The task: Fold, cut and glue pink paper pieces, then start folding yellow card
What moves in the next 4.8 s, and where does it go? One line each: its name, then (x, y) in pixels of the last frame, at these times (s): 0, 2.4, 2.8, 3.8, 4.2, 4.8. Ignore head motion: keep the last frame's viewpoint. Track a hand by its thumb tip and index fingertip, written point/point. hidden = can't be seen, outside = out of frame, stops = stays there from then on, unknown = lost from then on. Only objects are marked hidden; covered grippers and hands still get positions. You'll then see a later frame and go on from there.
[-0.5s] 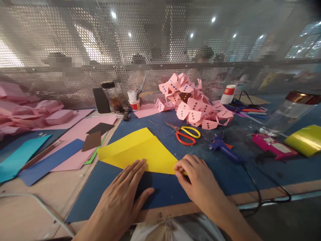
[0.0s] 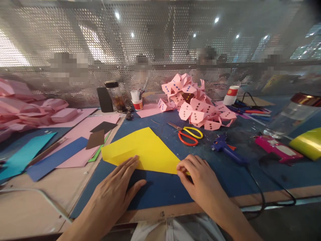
right hand: (183, 170)/(180, 173) (195, 173)/(194, 168) (195, 170)/(196, 171) (159, 169)/(157, 167) (184, 131)/(186, 128) (187, 138)/(188, 126)

